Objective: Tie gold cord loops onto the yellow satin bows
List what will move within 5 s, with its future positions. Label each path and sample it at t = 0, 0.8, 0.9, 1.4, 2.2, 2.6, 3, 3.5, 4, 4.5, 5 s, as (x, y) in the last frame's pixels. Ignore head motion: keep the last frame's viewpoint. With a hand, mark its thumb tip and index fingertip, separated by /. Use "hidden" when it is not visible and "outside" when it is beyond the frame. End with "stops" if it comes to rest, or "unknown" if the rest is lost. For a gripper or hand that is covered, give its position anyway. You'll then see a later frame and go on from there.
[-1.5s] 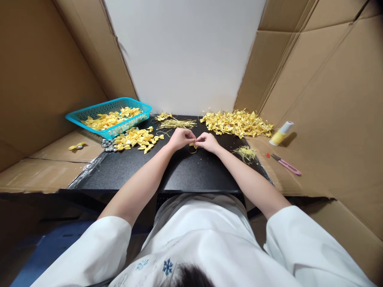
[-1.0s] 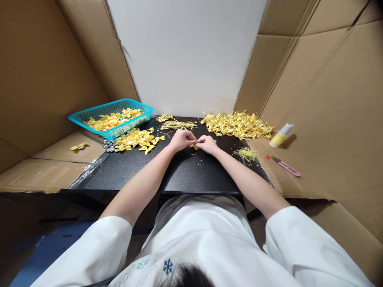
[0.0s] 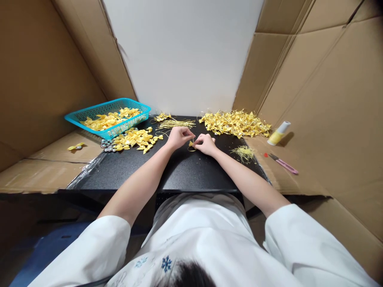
yellow satin bow with gold cord loop: (192, 145) (192, 144) (192, 144) (202, 142) (203, 141) (203, 143) (202, 155) stops
pink thread snips: (284, 163) (284, 163) (284, 163) (284, 163) (284, 163) (284, 163) (284, 163) (282, 161) (292, 155) (212, 155) (209, 154)
left hand: (193, 137)/(193, 138) (193, 136)/(193, 137) (195, 137)/(193, 138) (194, 140)/(189, 140) (202, 142)/(202, 140) (203, 143)/(201, 145) (202, 151)/(200, 154) stops
right hand: (193, 146)/(193, 146) (193, 146)/(193, 146) (193, 146)/(193, 146) (204, 142)/(204, 144) (204, 143)/(205, 144) (202, 144)/(203, 144) (202, 155)/(203, 155) (272, 155)/(279, 154) (286, 153)/(282, 154) (210, 156)/(213, 157) (206, 155)/(210, 154)

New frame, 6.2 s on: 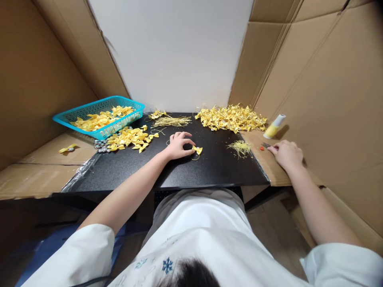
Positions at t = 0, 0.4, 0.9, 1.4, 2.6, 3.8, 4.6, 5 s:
yellow satin bow with gold cord loop: (197, 150) (197, 134) (195, 140) (194, 142) (196, 141) (195, 138) stops
left hand: (194, 151)/(194, 148) (195, 137)/(191, 140) (198, 146)/(190, 146) (195, 145)/(187, 148) (195, 141)/(191, 149) (189, 137)/(182, 145) (192, 140)/(190, 144) (193, 141)/(193, 143)
right hand: (269, 147)/(272, 150) (198, 157)/(200, 147) (198, 141)/(196, 143) (199, 142)/(195, 144) (198, 143)/(202, 146) (201, 139)/(203, 145) (202, 142)/(202, 144) (200, 140)/(200, 143)

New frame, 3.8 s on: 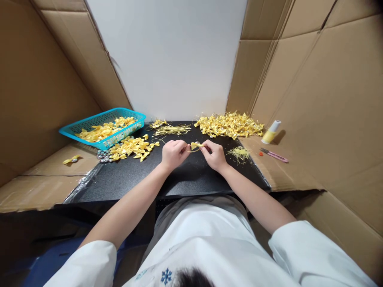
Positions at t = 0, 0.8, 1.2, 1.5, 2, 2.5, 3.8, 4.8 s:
yellow satin bow with gold cord loop: (195, 145) (196, 146) (197, 144) (197, 145) (196, 146) (197, 147) (201, 155) (210, 180)
left hand: (189, 145)/(183, 153) (192, 147)/(190, 151) (193, 149)/(193, 150) (194, 149)/(194, 152) (193, 148)/(192, 152) (194, 149)/(191, 154) (202, 154)/(198, 151) (212, 181)/(208, 178)
right hand: (200, 146)/(203, 152) (201, 149)/(201, 151) (200, 147)/(200, 150) (198, 148)/(200, 150) (197, 148)/(201, 151) (195, 156)/(199, 151) (202, 151)/(207, 157) (209, 172)/(214, 179)

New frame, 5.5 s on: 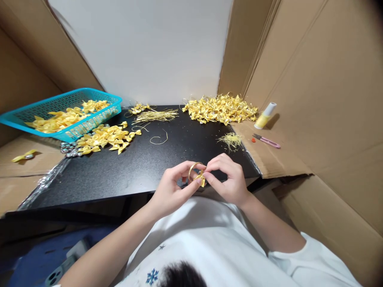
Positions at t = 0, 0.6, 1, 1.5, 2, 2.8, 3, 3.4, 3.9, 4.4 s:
left hand: (204, 179)/(204, 172) (198, 183)/(203, 176) (199, 183)/(202, 175) (199, 183)/(201, 176) (199, 181)/(199, 176) (199, 182)/(199, 176) (199, 181)/(199, 176) (199, 180)/(198, 173) (199, 183)/(199, 175) (197, 184)/(198, 178)
right hand: (206, 173)/(206, 177) (205, 177)/(204, 179) stops

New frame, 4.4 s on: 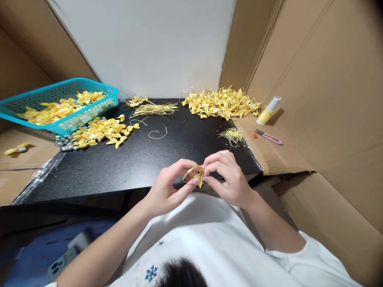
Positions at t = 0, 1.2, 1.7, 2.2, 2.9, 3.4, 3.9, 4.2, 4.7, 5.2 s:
yellow satin bow with gold cord loop: (199, 175) (199, 175) (201, 170) (204, 170) (207, 165) (208, 166) (217, 154) (222, 143) stops
pink thread snips: (269, 136) (269, 136) (269, 136) (270, 137) (230, 168) (228, 167) (236, 156) (242, 144) (244, 146) (242, 148)
left hand: (197, 181)/(198, 174) (199, 178)/(200, 170) (200, 173)/(199, 169) (204, 172)/(207, 166) (206, 168)/(209, 158) (209, 169)/(212, 158) (223, 156)/(221, 148) (228, 145)/(225, 139) (226, 146)/(226, 134) (225, 147)/(227, 136)
right hand: (204, 175)/(205, 179) (202, 175)/(202, 173) (218, 157)/(215, 157) (270, 137)/(270, 139) (228, 172)/(227, 166) (229, 173)/(226, 166) (234, 160)/(234, 157) (240, 148)/(238, 150) (241, 149)/(237, 151) (239, 150)/(235, 153)

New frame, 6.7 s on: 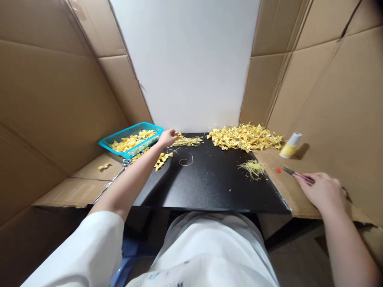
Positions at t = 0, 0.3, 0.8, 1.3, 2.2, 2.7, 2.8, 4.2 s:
yellow satin bow with gold cord loop: (176, 134) (167, 138) (165, 141) (167, 138) hidden hidden hidden hidden
curled gold cord: (186, 163) (186, 163) (186, 163) (186, 163) (196, 166) (197, 169) (197, 170) (208, 155)
left hand: (178, 138)/(178, 138) (166, 142)/(168, 138) (164, 148)/(166, 147) (163, 141)/(167, 138) (187, 170)/(194, 165) (194, 184)/(198, 175) (194, 179)/(198, 175) (208, 157)/(203, 163)
right hand: (296, 175)/(300, 178) (295, 175)/(299, 177) (245, 159)/(243, 156) (197, 170)/(194, 168) (205, 169)/(202, 170) (197, 177)/(197, 173) (195, 178)/(197, 176) (208, 157)/(208, 154)

